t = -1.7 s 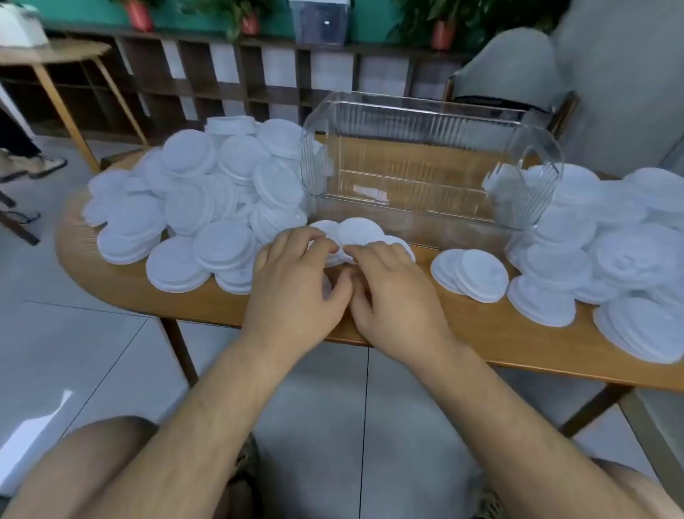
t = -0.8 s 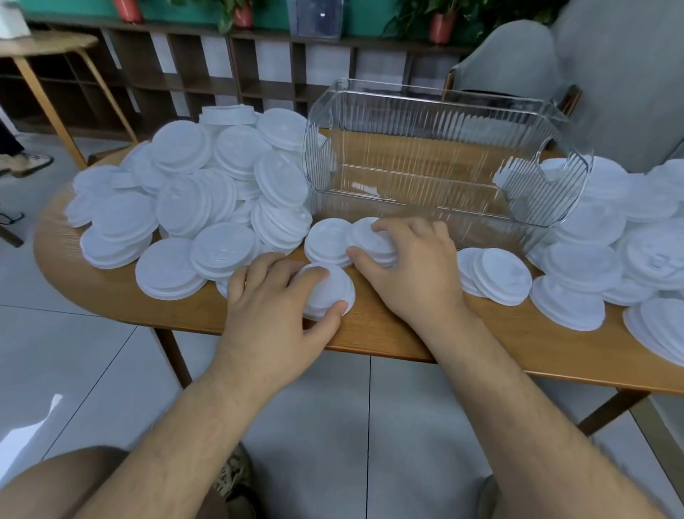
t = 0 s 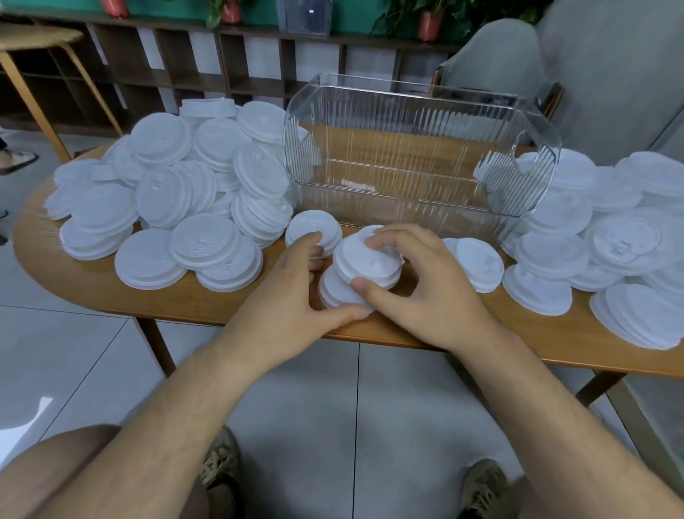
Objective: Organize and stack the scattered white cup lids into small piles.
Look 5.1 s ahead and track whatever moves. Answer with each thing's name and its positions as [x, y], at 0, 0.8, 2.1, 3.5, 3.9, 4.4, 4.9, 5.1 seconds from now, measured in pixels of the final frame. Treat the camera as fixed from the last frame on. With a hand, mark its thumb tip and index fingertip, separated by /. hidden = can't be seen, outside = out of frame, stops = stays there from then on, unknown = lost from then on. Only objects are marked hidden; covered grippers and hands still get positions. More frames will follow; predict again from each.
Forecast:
small stack of white cup lids: [343, 289] [349, 295] [364, 294] [374, 307] stops
small stack of white cup lids: [367, 257] [348, 278] [358, 281] hidden hidden hidden hidden hidden
small stack of white cup lids: [375, 241] [375, 241] [385, 256] [372, 282] [372, 282] [372, 282] hidden hidden
small stack of white cup lids: [313, 229] [313, 229] [313, 229] [314, 228] [322, 223] [361, 232] [378, 269] [377, 273]
left hand: [369, 313]/[326, 228] [350, 313]/[346, 267] [370, 318]/[344, 232] [357, 265]/[308, 223] [341, 254]/[316, 218] [356, 258]/[343, 222] [371, 296]/[361, 248] [370, 296]/[363, 255]
right hand: [357, 282]/[367, 248] [352, 302]/[347, 277] [375, 272]/[381, 245] [337, 230]/[332, 228] [356, 226]/[339, 231] [376, 250]/[381, 226] [388, 293]/[395, 251] [386, 299]/[391, 261]

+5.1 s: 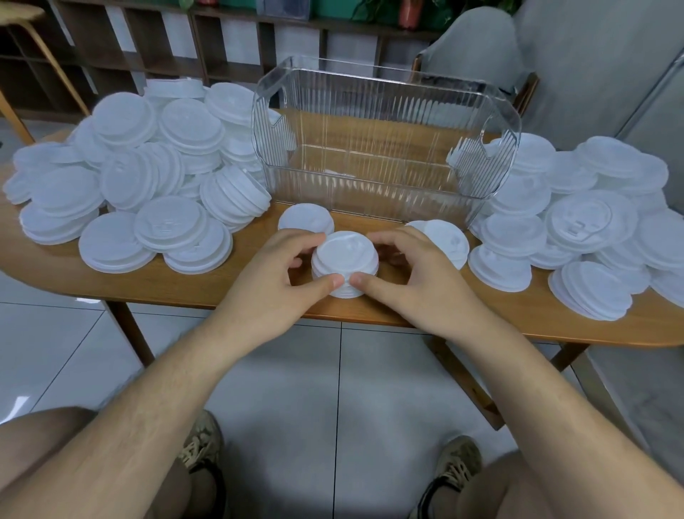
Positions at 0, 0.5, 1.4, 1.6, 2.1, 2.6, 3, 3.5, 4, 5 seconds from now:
small stack of white cup lids: [306, 220] [306, 220] [318, 201] [337, 215] [343, 248] [344, 255] [346, 255] [367, 250] [367, 250] hidden
small stack of white cup lids: [446, 243] [446, 243] [446, 243] [446, 243] [446, 243] [446, 243] [446, 243] [443, 244] [431, 221] [356, 249]
left hand: [338, 276]/[332, 236] [320, 246]/[305, 218] [306, 227]/[300, 199] [325, 235]/[318, 209] [331, 261]/[326, 227] [334, 266]/[331, 232] [340, 262]/[336, 227] [374, 295]/[362, 213] [381, 292]/[358, 210] [352, 261]/[353, 224]
right hand: [353, 278]/[359, 242] [360, 238]/[361, 218] [351, 224]/[352, 197] [357, 237]/[367, 208] [360, 266]/[363, 237] [358, 274]/[366, 242] [367, 262]/[375, 230] [427, 254]/[454, 239] [423, 240]/[443, 217] [358, 273]/[362, 238]

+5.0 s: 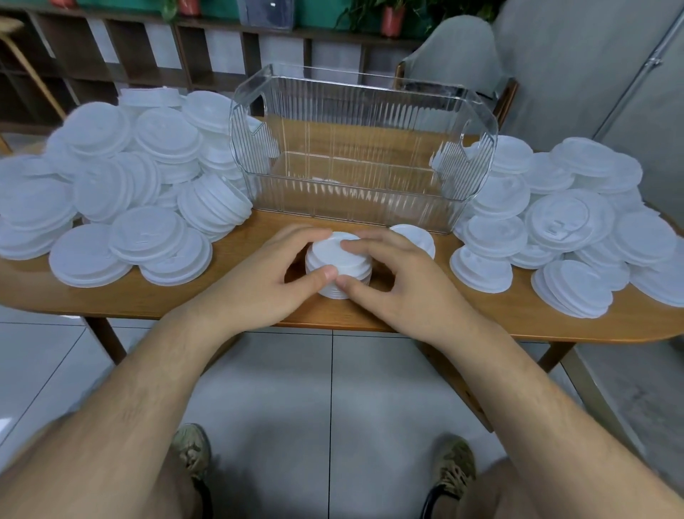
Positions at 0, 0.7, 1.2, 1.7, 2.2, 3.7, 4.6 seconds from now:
small stack of white cup lids: [413, 242] [403, 245] [377, 229] [344, 238] [343, 246] [358, 247] [358, 247]
small stack of white cup lids: [493, 234] [493, 234] [493, 234] [493, 234] [493, 234] [501, 235] [404, 224]
left hand: [333, 268]/[334, 230] [350, 283]/[338, 223] [348, 282]/[320, 212] [351, 283]/[326, 208] [329, 258]/[337, 235] [493, 249]/[475, 215] [393, 234]/[375, 192]
right hand: [340, 279]/[344, 243] [392, 251]/[409, 235] [366, 240]/[383, 219] [335, 263]/[352, 227] [333, 273]/[348, 237] [507, 251]/[526, 235] [415, 243]/[426, 206]

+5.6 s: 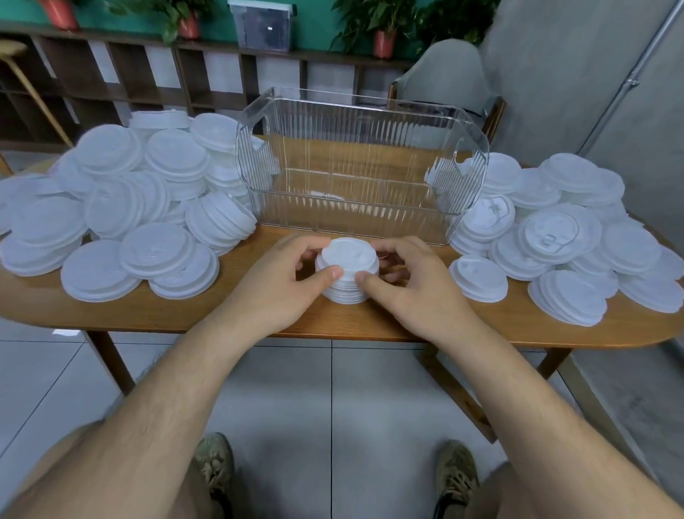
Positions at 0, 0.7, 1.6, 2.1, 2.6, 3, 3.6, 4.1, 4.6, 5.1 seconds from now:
small stack of white cup lids: [478, 278] [475, 278] [432, 247] [355, 234] [346, 248] [345, 253] [328, 253] stops
small stack of white cup lids: [552, 234] [552, 234] [552, 234] [552, 234] [552, 234] [552, 234] [552, 234] [559, 234] [553, 235] [452, 222]
left hand: [337, 269]/[334, 241] [460, 275]/[453, 241] [440, 254]/[420, 217] [350, 240]/[336, 211] [336, 253]/[328, 227] [340, 265]/[331, 238] [442, 256]/[438, 221] [554, 247]/[561, 201] [550, 248]/[553, 198] [458, 245]/[440, 187]
right hand: [358, 275]/[362, 244] [476, 280]/[492, 259] [447, 268]/[463, 237] [364, 250]/[375, 221] [354, 261]/[364, 234] [351, 268]/[361, 241] [459, 251]/[462, 225] [561, 245]/[594, 213] [554, 254]/[582, 215] [468, 244]/[473, 201]

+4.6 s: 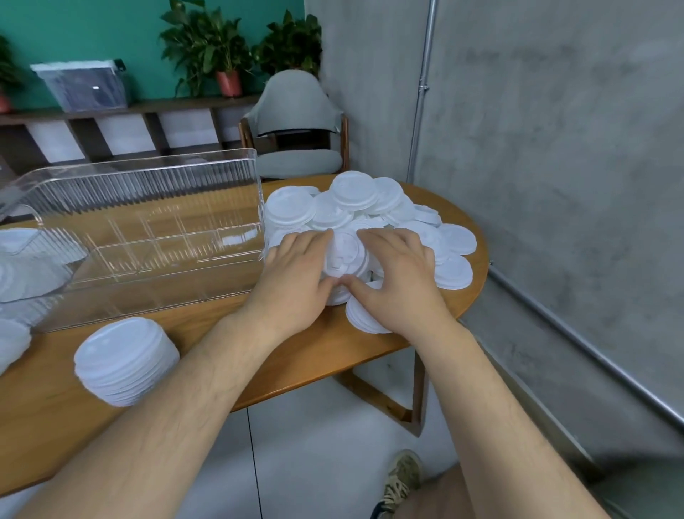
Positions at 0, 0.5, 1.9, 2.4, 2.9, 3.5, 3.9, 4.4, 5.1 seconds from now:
small stack of white cup lids: [344, 254] [205, 286] [106, 346] [106, 346] [106, 346] [106, 346] hidden hidden hidden
small stack of white cup lids: [369, 311] [369, 311] [369, 311] [362, 311] [378, 301] [217, 300] [123, 321] [121, 334] [116, 334]
left hand: [338, 269]/[329, 222] [203, 314]/[180, 255] [92, 347]/[91, 303] [303, 337]/[300, 302] [321, 336]/[317, 297] [178, 336]/[178, 295] [67, 354]/[71, 312] [72, 361]/[76, 322] [152, 350]/[158, 313]
right hand: [343, 274]/[360, 229] [215, 309]/[225, 257] [139, 338]/[151, 301] [333, 321]/[355, 297] [357, 307]/[396, 287] [192, 332]/[225, 278] [100, 356]/[127, 308] [98, 366]/[124, 320] [177, 339]/[169, 310]

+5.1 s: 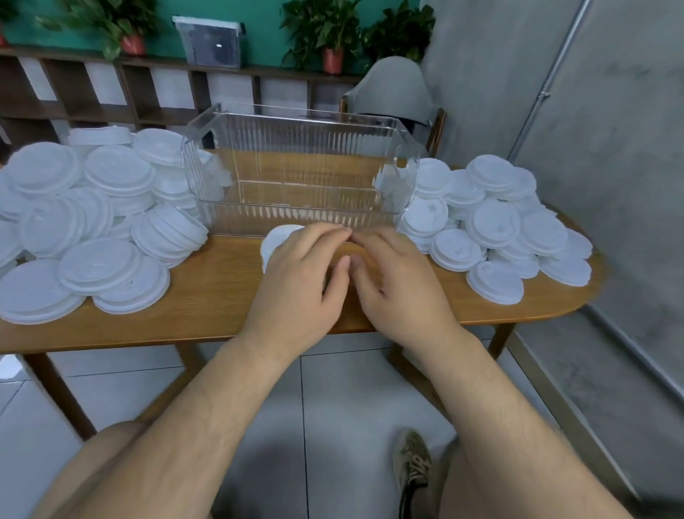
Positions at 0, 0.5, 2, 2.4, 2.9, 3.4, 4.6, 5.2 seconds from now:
small stack of white cup lids: [495, 282] [499, 281] [429, 245] [313, 214] [290, 235] [292, 245] [297, 245] [297, 245]
small stack of white cup lids: [494, 223] [494, 223] [494, 223] [494, 223] [494, 223] [494, 223] [515, 260] [466, 255]
left hand: [343, 258]/[347, 231] [450, 299]/[454, 271] [404, 263]/[398, 223] [289, 226]/[282, 194] [272, 244]/[268, 218] [277, 252]/[273, 229] [453, 279]/[447, 249] [445, 275]/[438, 238]
right hand: [356, 256]/[348, 232] [480, 285]/[517, 275] [415, 266]/[439, 226] [316, 237]/[335, 201] [290, 246]/[308, 218] [298, 254]/[311, 229] [495, 263]/[534, 253] [458, 273]/[484, 241]

